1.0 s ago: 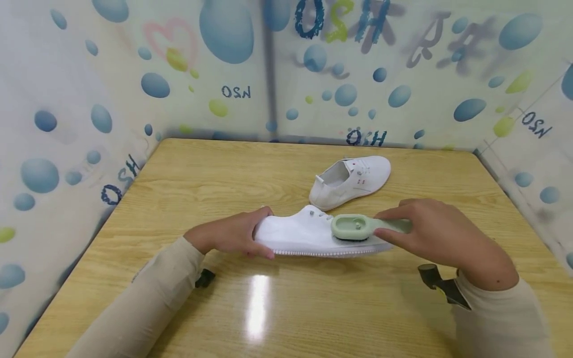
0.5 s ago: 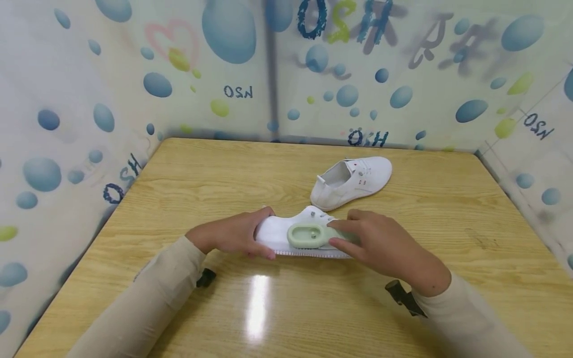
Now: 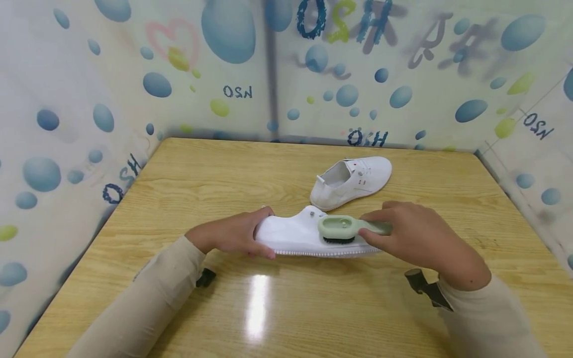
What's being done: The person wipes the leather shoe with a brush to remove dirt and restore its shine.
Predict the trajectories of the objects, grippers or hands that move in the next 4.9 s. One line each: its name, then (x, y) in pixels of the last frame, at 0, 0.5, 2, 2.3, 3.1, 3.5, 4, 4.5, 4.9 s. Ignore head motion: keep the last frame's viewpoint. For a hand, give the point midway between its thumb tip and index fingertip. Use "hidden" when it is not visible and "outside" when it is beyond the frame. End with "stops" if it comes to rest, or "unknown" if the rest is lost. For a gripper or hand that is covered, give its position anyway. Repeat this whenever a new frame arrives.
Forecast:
light green shoe brush: (353, 229) (321, 232) (334, 234) (323, 234) (329, 234) (331, 235) (320, 236) (342, 233) (318, 236)
right hand: (354, 229) (326, 233) (336, 236) (325, 234) (330, 235) (332, 236) (321, 238) (340, 235) (320, 239)

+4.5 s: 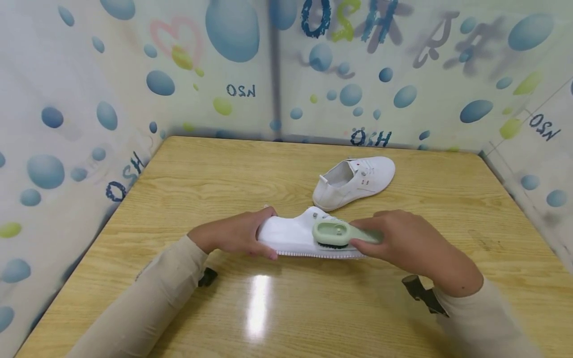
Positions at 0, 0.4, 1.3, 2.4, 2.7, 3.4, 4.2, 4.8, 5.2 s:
white leather shoe: (318, 236) (317, 236) (318, 236) (286, 234) stops
light green shoe brush: (346, 234) (321, 236) (330, 236) (339, 220) (342, 223) (346, 234) (341, 243) (344, 246) (349, 235)
left hand: (273, 241) (274, 241) (274, 241) (238, 227) (234, 230) (245, 238) stops
right hand: (343, 236) (323, 239) (332, 238) (337, 220) (339, 222) (345, 235) (341, 245) (341, 247) (346, 239)

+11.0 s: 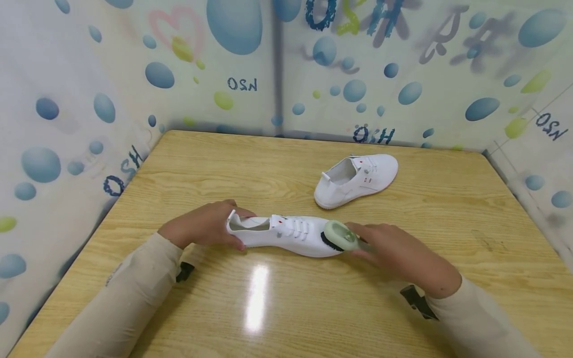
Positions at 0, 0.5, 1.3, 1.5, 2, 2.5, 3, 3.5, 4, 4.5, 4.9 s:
white leather shoe: (287, 235) (288, 235) (289, 236) (291, 235) (306, 231) (314, 238) (314, 238) (320, 240) (319, 232) (320, 237) (318, 239)
light green shoe brush: (346, 239) (351, 232) (345, 228) (346, 225) (351, 214) (349, 217) (350, 217) (354, 213) (359, 208) (353, 215) (328, 221)
left hand: (246, 235) (246, 235) (246, 236) (247, 235) (261, 224) (266, 236) (266, 239) (269, 229) (275, 220) (272, 219) (269, 222)
right hand: (343, 241) (346, 236) (343, 231) (344, 229) (349, 217) (347, 218) (346, 218) (351, 214) (356, 211) (350, 215) (332, 222)

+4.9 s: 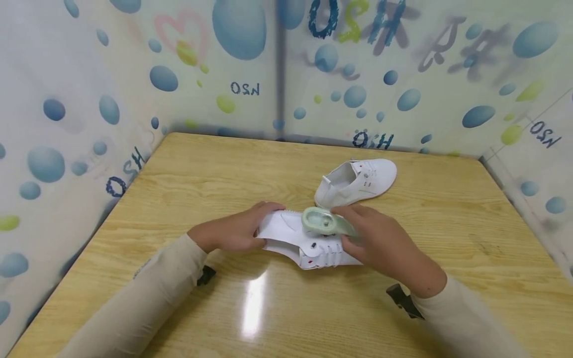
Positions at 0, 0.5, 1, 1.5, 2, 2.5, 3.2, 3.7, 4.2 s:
light green shoe brush: (329, 223) (321, 224) (316, 226) (328, 228) (309, 232) (335, 230) (312, 233) (342, 235) (309, 238)
right hand: (333, 224) (322, 227) (319, 228) (330, 230) (313, 233) (337, 230) (315, 236) (342, 234) (313, 239)

